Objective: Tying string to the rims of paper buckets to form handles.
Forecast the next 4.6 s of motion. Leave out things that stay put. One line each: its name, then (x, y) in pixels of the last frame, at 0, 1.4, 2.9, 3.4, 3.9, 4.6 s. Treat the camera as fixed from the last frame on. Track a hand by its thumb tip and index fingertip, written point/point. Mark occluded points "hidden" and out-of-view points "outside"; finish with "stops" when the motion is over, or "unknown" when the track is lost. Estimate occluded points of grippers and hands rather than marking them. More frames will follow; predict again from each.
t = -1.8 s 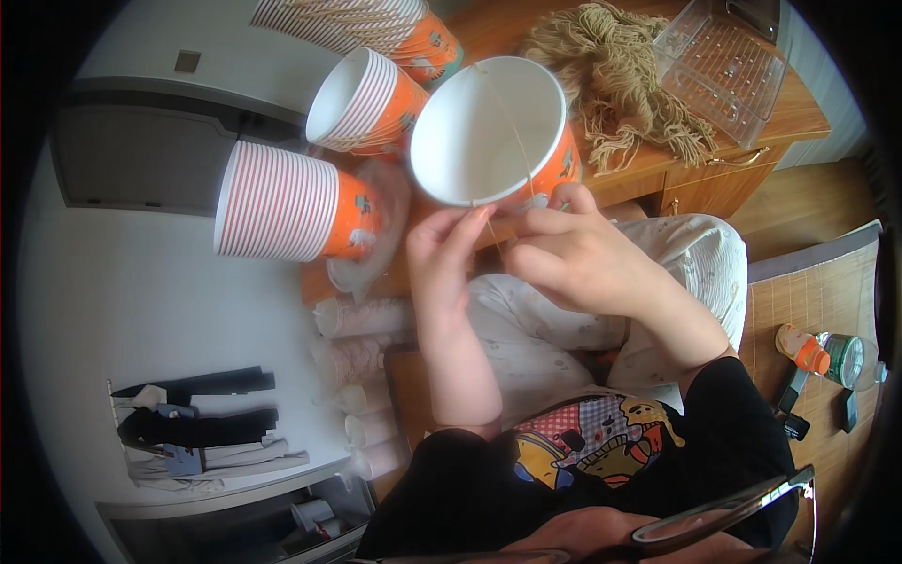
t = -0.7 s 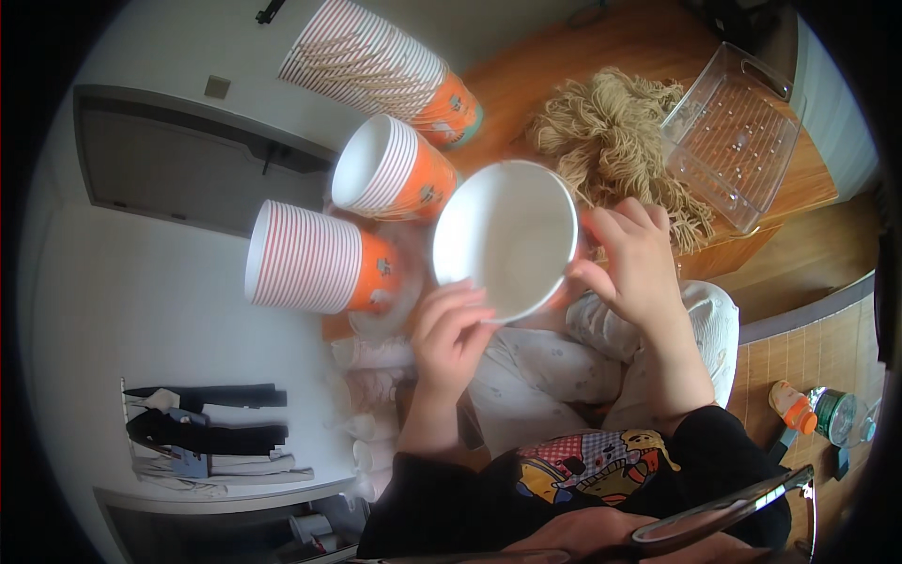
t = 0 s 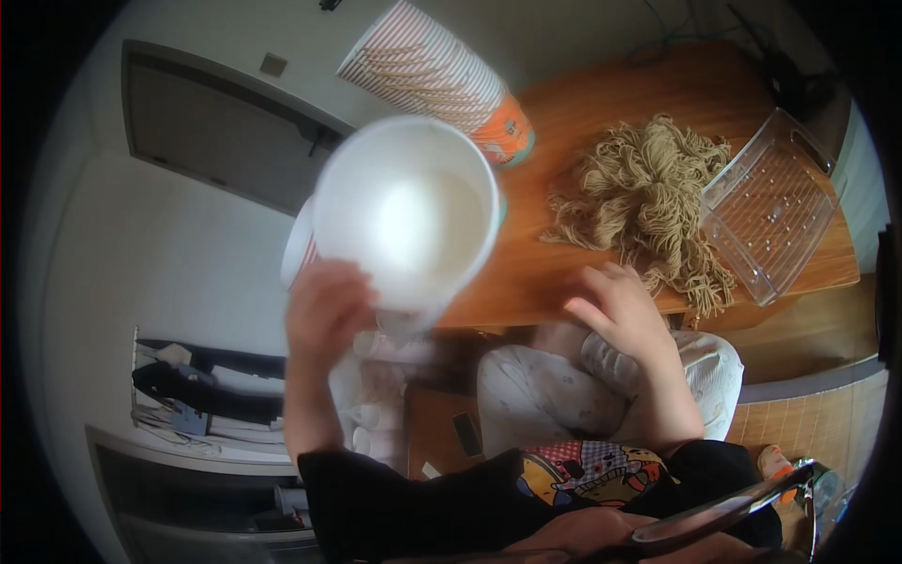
orange paper bucket: (409, 219) (416, 168) (426, 171) stops
left hand: (370, 294)/(367, 290) (385, 199)/(382, 184) (441, 163)/(407, 148) (332, 244)/(308, 205) (303, 272)/(308, 265) (296, 241)/(302, 238)
right hand: (566, 306)/(579, 284) (582, 292)/(597, 285) (580, 289)/(598, 279) (587, 288)/(600, 279) (576, 314)/(587, 309) (655, 434)/(662, 435)

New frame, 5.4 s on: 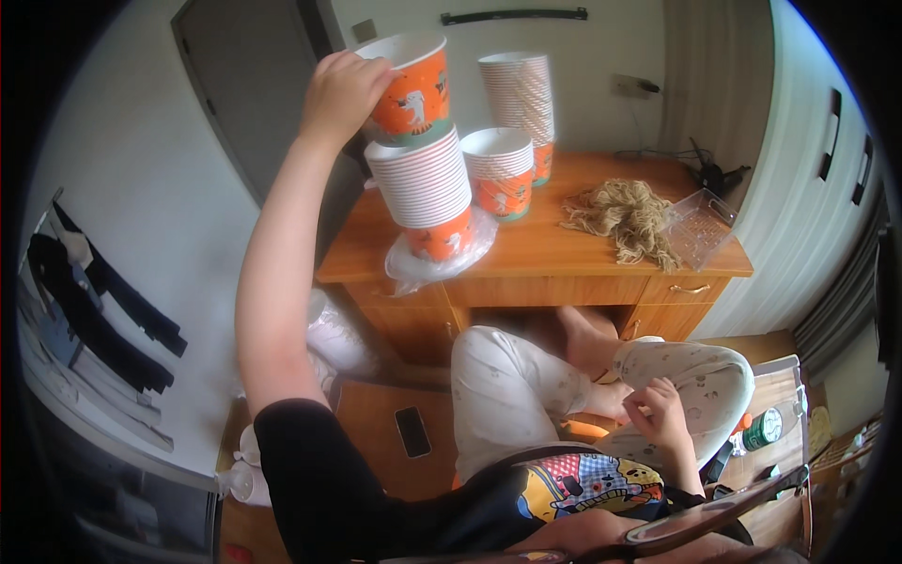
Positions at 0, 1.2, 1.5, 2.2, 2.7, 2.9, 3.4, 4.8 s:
orange paper bucket: (404, 87) (613, 385) (600, 383) (596, 382) (567, 261) (568, 236) (574, 231) (579, 229)
piece of tan twine: hidden hidden hidden hidden hidden hidden (643, 285) (621, 296)
left hand: (393, 77)/(384, 77) (545, 348)/(539, 306) (580, 417)/(553, 331) (583, 421)/(546, 342) (564, 317)/(528, 257) (566, 286)/(531, 232) (571, 276)/(541, 231) (587, 323)/(586, 313)
right hand: (630, 404)/(635, 403) (647, 392)/(641, 349) (603, 426)/(640, 347) (590, 435)/(632, 351) (629, 308)/(640, 285) (632, 281)/(637, 265) (642, 296)/(649, 290) (594, 329)/(614, 306)

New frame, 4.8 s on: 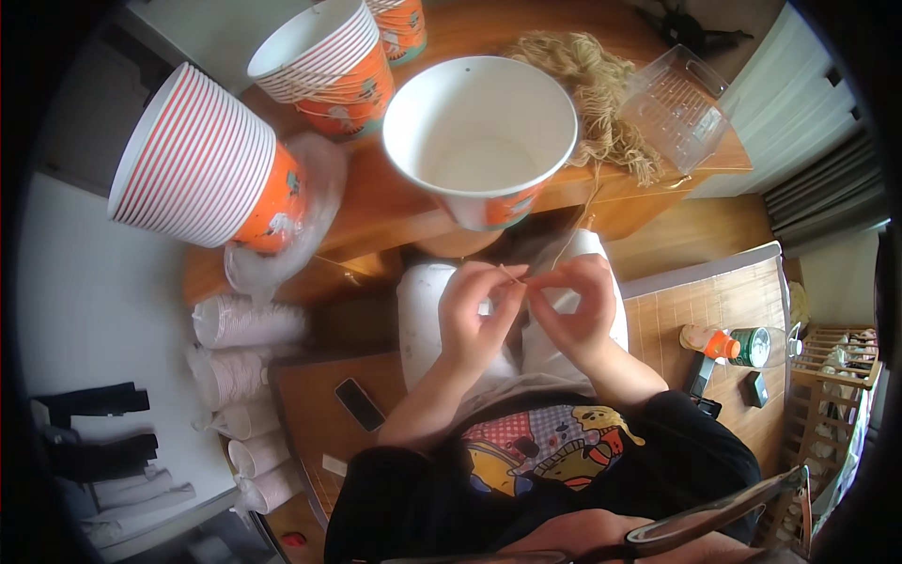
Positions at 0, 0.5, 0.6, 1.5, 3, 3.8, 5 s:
piece of tan twine: (571, 237) (567, 228) (570, 225) (565, 245) (563, 237) (558, 227) (526, 256)
left hand: (519, 287)/(515, 272) (520, 293)/(516, 284) (520, 295)/(515, 285) (532, 332)/(530, 324) (511, 265)/(521, 261) (491, 215)/(502, 205) (486, 219)/(486, 212)
right hand: (532, 290)/(560, 265) (519, 296)/(541, 251) (516, 293)/(535, 250) (547, 348)/(566, 299) (599, 264)/(605, 243) (585, 268)/(595, 252) (536, 203)/(503, 162)

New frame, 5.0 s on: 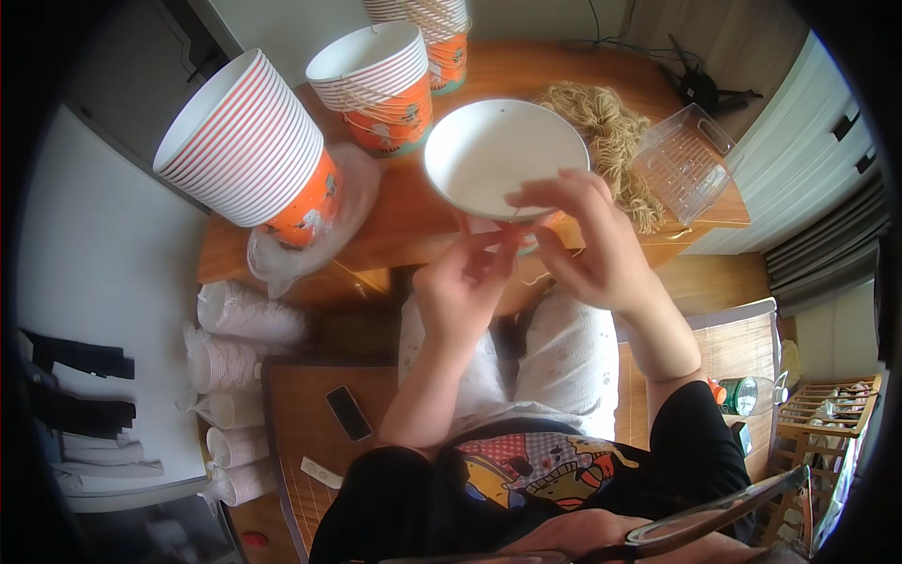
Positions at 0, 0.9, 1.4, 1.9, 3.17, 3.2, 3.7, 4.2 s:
piece of tan twine: (536, 279) (543, 251) (553, 248) (554, 249) (508, 231) (506, 230) (492, 229) (499, 229)
left hand: (504, 244)/(504, 239) (491, 238)/(491, 232) (512, 247)/(509, 240) (514, 247)/(516, 235) (499, 255)/(496, 239) (495, 253)/(492, 238) (483, 240)/(480, 234) (491, 240)/(487, 230)
right hand: (550, 233)/(528, 193) (516, 268)/(530, 248) (525, 285)/(552, 261) (530, 280)/(554, 257) (516, 257)/(532, 234) (515, 254)/(529, 232) (506, 237)/(506, 216) (514, 246)/(523, 231)

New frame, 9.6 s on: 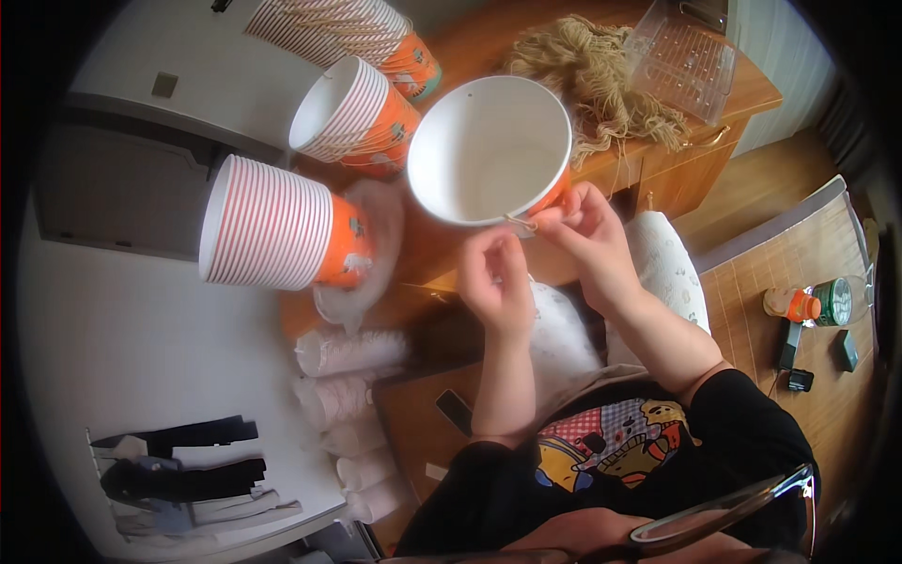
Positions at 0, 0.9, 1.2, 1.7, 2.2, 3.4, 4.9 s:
piece of tan twine: (524, 223) (517, 218) (517, 213) (515, 208) (510, 207) (543, 219) (512, 210)
left hand: (509, 237)/(507, 229) (511, 227)/(510, 215) (513, 220)/(517, 214) (519, 216)/(518, 214) (519, 217)/(523, 215) (514, 220)/(520, 213) (531, 222)/(537, 220)
right hand: (545, 222)/(569, 209) (537, 222)/(565, 208) (537, 224)/(564, 210) (531, 216)/(551, 202) (520, 211)/(540, 199) (550, 225)/(591, 206) (529, 214)/(556, 190)

